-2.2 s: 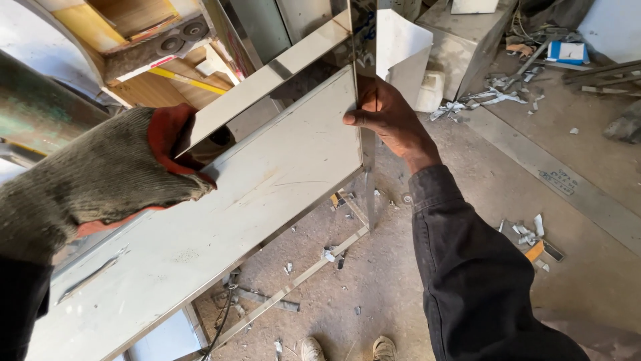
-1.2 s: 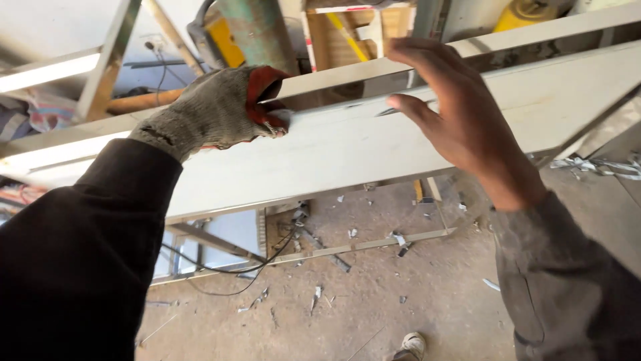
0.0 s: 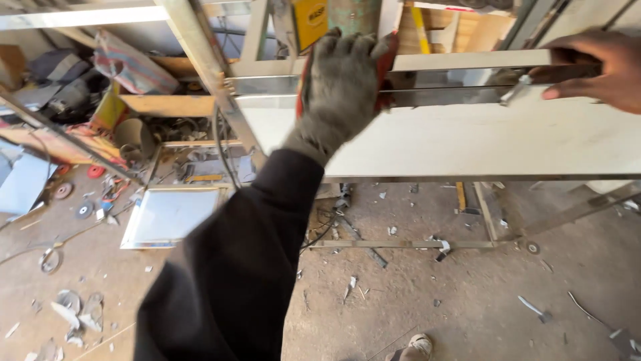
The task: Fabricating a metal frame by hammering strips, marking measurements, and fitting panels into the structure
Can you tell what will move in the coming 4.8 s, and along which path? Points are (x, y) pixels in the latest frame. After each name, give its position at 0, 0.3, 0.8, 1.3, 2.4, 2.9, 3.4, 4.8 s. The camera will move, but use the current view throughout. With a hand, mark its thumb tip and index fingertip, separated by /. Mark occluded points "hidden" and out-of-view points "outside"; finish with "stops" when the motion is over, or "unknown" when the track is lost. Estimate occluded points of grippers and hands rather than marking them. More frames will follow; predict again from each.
long metal panel with white protective film: (461, 138) (404, 137) (361, 138) (364, 139) (370, 122) (365, 130) (347, 130) (470, 136)
left hand: (385, 96)/(387, 49) (246, 114)/(182, 93) (240, 108)/(221, 74) (249, 108)/(228, 73) (258, 148)/(249, 145) (262, 148)/(257, 136) (259, 150)/(263, 136) (485, 110)/(508, 13)
right hand: (542, 91)/(569, 68) (375, 109)/(372, 54) (329, 108)/(331, 54) (341, 103)/(353, 78) unknown

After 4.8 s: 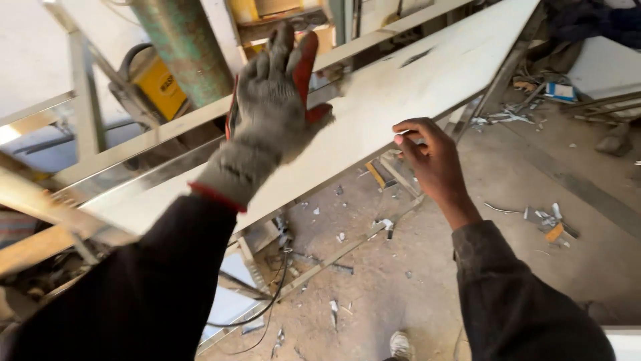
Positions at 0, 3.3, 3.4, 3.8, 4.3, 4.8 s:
long metal panel with white protective film: (335, 135) (381, 104) (391, 98) (397, 100) (459, 51) (386, 116)
right hand: (397, 138)/(394, 132) (476, 103)/(458, 92) (474, 104)/(457, 94) (481, 101)/(465, 104) (500, 55)/(519, 48) (454, 72)/(470, 30)

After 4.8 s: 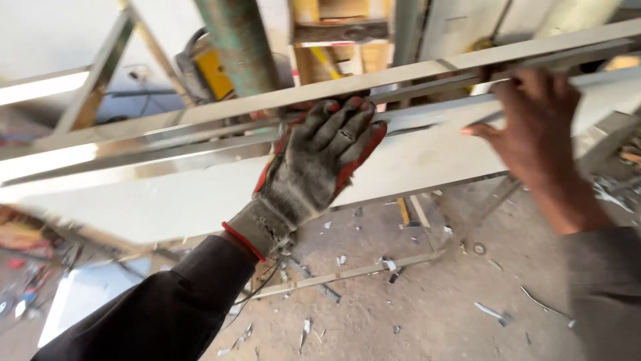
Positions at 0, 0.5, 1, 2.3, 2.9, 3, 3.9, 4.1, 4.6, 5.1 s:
long metal panel with white protective film: (340, 170) (337, 194) (295, 308) outside outside outside (205, 287) (200, 285) (190, 278) (194, 302)
left hand: (356, 147)/(385, 122) (238, 272)/(272, 272) outside unknown

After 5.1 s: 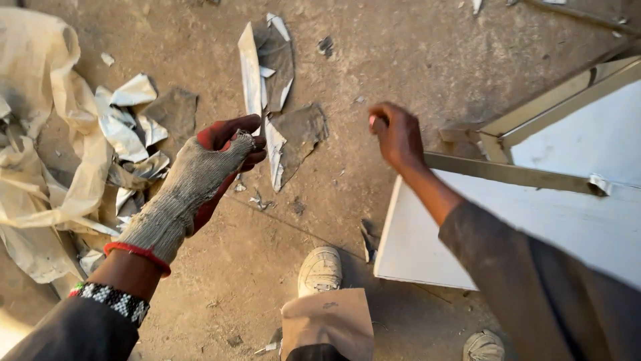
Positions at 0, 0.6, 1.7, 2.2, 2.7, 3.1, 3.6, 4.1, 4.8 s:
long metal panel with white protective film: (551, 216) (551, 216) (551, 216) outside outside outside outside outside outside
small cutting blade: hidden hidden outside (619, 195) (620, 194) (636, 193) outside outside outside
left hand: (252, 136)/(260, 121) (217, 169)/(232, 156) (560, 244)/(551, 214) (614, 229)/outside (599, 203)/(614, 170) (615, 208)/outside (624, 207)/outside (628, 218)/outside outside/(640, 191)
right hand: (374, 118)/(370, 112) (360, 99)/(361, 108) outside (622, 197)/(624, 191) (625, 194)/(627, 189) (619, 187)/(622, 190) (633, 189)/(637, 187) outside outside

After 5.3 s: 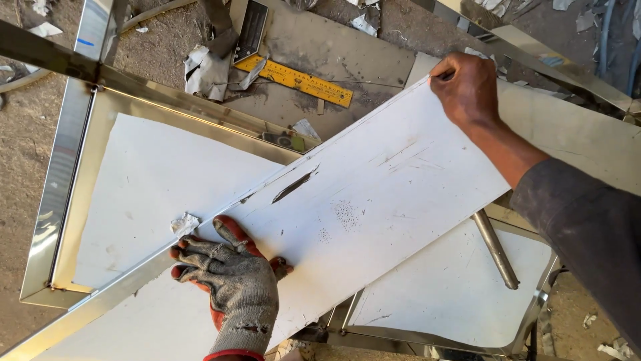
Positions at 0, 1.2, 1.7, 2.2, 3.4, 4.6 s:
long metal panel with white protective film: (285, 246) (286, 243) (286, 245) (280, 244) (275, 259) (230, 308)
small cutting blade: (430, 77) (457, 66) (473, 101) (491, 143) (505, 183) (310, 327)
left hand: (281, 254)/(217, 221) (282, 258)/(218, 222) (287, 258)/(219, 222) (284, 262)/(212, 221) (287, 260)/(217, 221) outside/(101, 360)
right hand: (432, 79)/(432, 73) (460, 64)/(457, 62) (474, 98)/(474, 95) (494, 143)/(493, 140) (505, 183)/(510, 184) (313, 326)/(313, 320)

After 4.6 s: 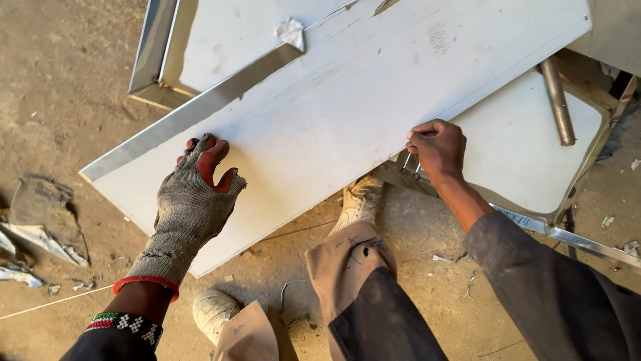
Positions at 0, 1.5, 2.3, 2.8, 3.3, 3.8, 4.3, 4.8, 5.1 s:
long metal panel with white protective film: (335, 115) (276, 167) (224, 185) (277, 150) (290, 140) (283, 143) (171, 254) (172, 247) (111, 292)
small cutting blade: (409, 139) hidden (91, 181) (110, 199) (171, 266) hidden hidden hidden outside
left hand: (235, 172)/(223, 144) (163, 288)/(169, 266) (148, 295)/(163, 277) (193, 281)/(198, 261) (205, 275)/(209, 256) (200, 274)/(208, 260) outside/(153, 355) outside outside
right hand: (412, 136)/(411, 132) (190, 279)/(189, 278) (85, 177)/(92, 173) (114, 195)/(105, 196) (174, 264)/(172, 262) (244, 310)/(244, 308) (73, 321)/(73, 309) (16, 274)/(14, 275) outside/(30, 359)

